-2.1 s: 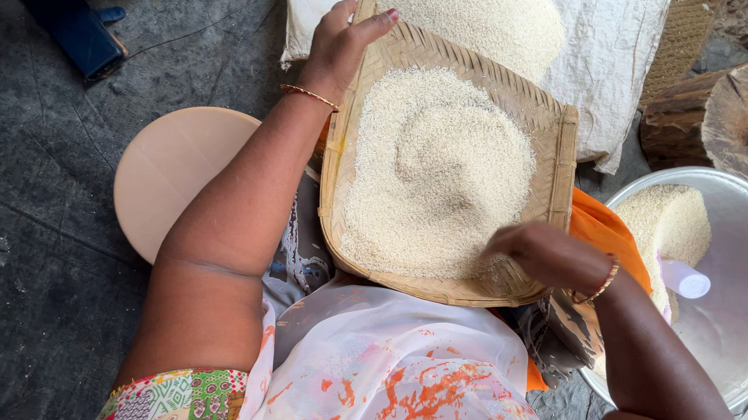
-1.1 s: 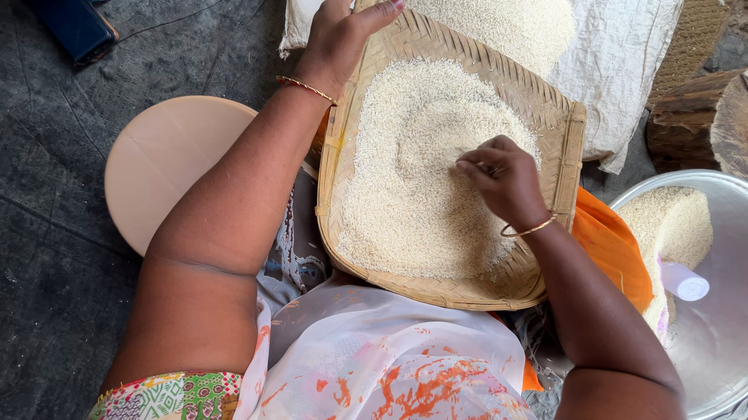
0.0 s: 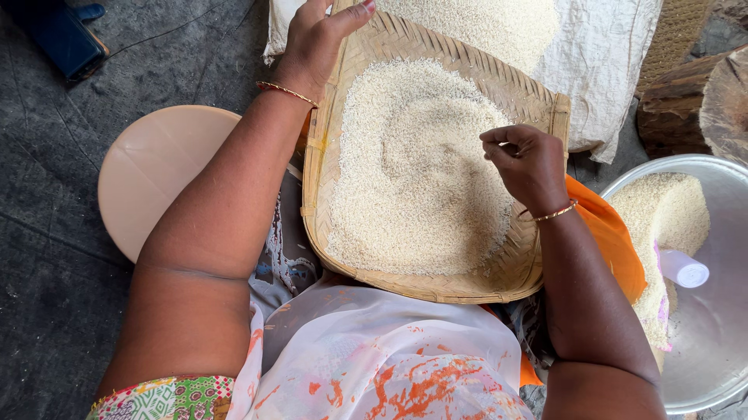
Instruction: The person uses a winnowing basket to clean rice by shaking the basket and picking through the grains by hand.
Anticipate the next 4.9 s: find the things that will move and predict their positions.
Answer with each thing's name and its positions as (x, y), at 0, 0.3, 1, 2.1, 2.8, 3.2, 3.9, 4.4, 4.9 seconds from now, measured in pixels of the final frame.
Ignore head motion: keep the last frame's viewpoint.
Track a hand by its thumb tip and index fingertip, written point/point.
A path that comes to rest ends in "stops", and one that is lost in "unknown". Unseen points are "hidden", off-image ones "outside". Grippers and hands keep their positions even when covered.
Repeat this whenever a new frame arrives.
right hand: (485, 145)/(484, 138) (484, 148)/(485, 140) (456, 168)/(453, 162) (482, 141)/(465, 147) (468, 142)/(467, 137) (442, 146)/(441, 138) (477, 136)/(460, 141) (467, 149)/(455, 147) (474, 139)/(455, 149)

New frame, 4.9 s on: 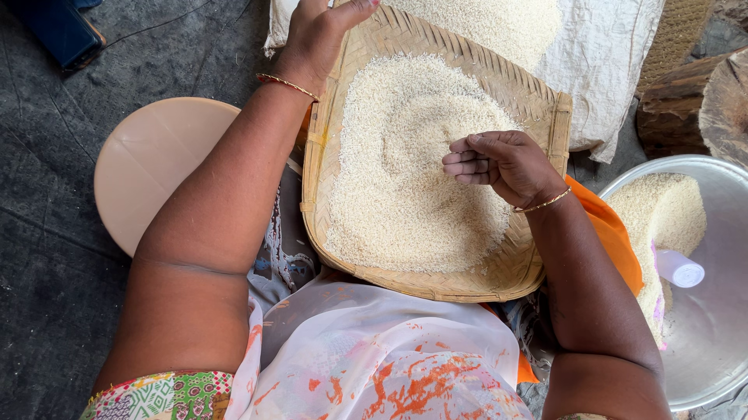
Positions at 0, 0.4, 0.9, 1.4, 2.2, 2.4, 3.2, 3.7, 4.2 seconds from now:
left hand: (372, 12)/outside (370, 13)/(369, 6) (371, 12)/outside (367, 9)/outside (371, 8)/outside (368, 10)/(367, 3) (370, 11)/outside (370, 12)/(370, 6) (371, 12)/(373, 8)
right hand: (476, 138)/(456, 147) (478, 132)/(471, 117) (513, 166)/(504, 151) (504, 151)/(492, 110) (499, 141)/(498, 131) (510, 129)/(509, 124) (525, 127)/(504, 126) (522, 129)/(501, 134) (501, 133)/(495, 132)

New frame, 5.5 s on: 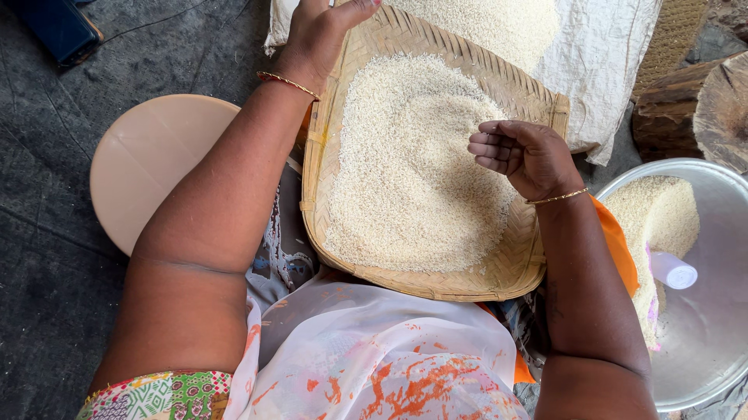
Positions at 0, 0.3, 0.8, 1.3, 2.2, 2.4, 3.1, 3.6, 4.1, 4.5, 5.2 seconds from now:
right hand: (508, 121)/(486, 127) (495, 125)/(486, 128) (487, 130)/(491, 121) (480, 137)/(488, 120) (509, 121)/(493, 121) (510, 119)/(488, 122) (496, 143)/(478, 121) (494, 149)/(476, 114) (475, 138)/(473, 126) (470, 138)/(467, 137) (496, 132)/(479, 133)

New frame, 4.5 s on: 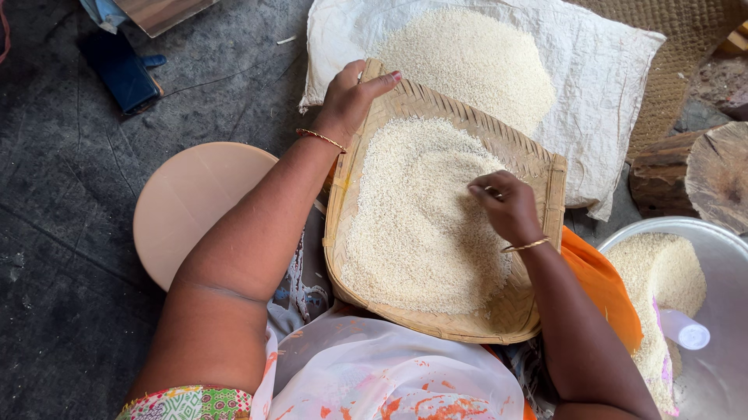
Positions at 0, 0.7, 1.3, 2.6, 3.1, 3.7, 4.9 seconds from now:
left hand: (397, 76)/(363, 63) (398, 78)/(363, 64) (397, 80)/(369, 65) (400, 82)/(368, 64) (399, 85)/(386, 72) (400, 82)/(390, 71) (398, 82)/(383, 71)
right hand: (474, 190)/(472, 188) (498, 185)/(483, 185) (510, 183)/(506, 178) (373, 286)/(364, 248) (463, 255)/(452, 227) (357, 266)/(349, 250) (388, 231)/(386, 226)

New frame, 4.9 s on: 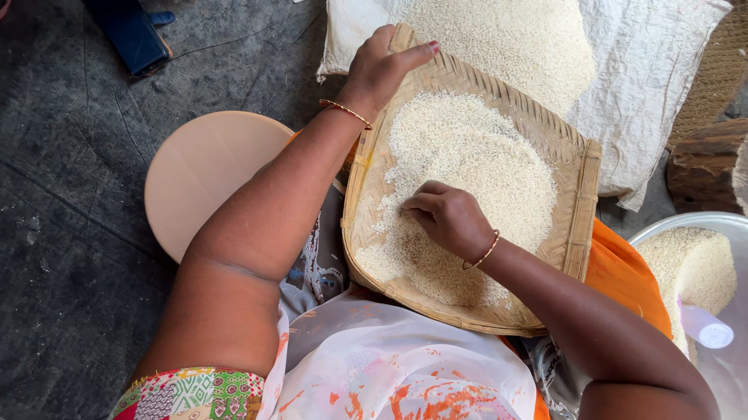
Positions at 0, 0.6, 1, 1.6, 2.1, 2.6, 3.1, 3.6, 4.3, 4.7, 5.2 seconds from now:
left hand: (432, 50)/(414, 37) (431, 48)/(411, 40) (426, 52)/(411, 39) (429, 52)/(405, 32) (430, 48)/(395, 25) (433, 46)/(415, 31) (430, 50)/(413, 34) (425, 48)/(416, 36) (428, 49)/(414, 38) (430, 44)/(392, 26) (436, 49)/(393, 23)
right hand: (409, 213)/(407, 208) (459, 181)/(455, 173) (469, 183)/(449, 172) (464, 186)/(449, 173) (474, 186)/(454, 175) (546, 176)/(530, 159) (645, 218)/(667, 192) (507, 187)/(505, 179) (563, 174)/(545, 167) (643, 170)/(642, 158) (504, 147)/(517, 126)

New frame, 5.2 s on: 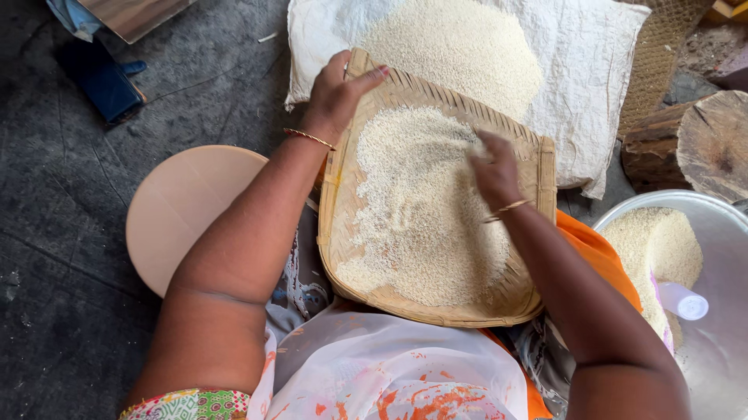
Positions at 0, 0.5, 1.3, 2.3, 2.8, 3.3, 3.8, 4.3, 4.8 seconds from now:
left hand: (386, 71)/(348, 52) (385, 72)/(351, 54) (383, 70)/(365, 53) (380, 72)/(371, 59) (385, 73)/(349, 52) (370, 67)/(363, 56) (372, 70)/(369, 59) (374, 67)/(373, 58) (377, 71)/(367, 56)
right hand: (467, 152)/(477, 131) (368, 206)/(367, 177) (432, 179)/(434, 175) (412, 146)/(409, 140) (450, 152)/(451, 155) (475, 199)/(459, 192) (529, 188)/(529, 175) (603, 177)/(607, 167) (431, 187)/(443, 160)

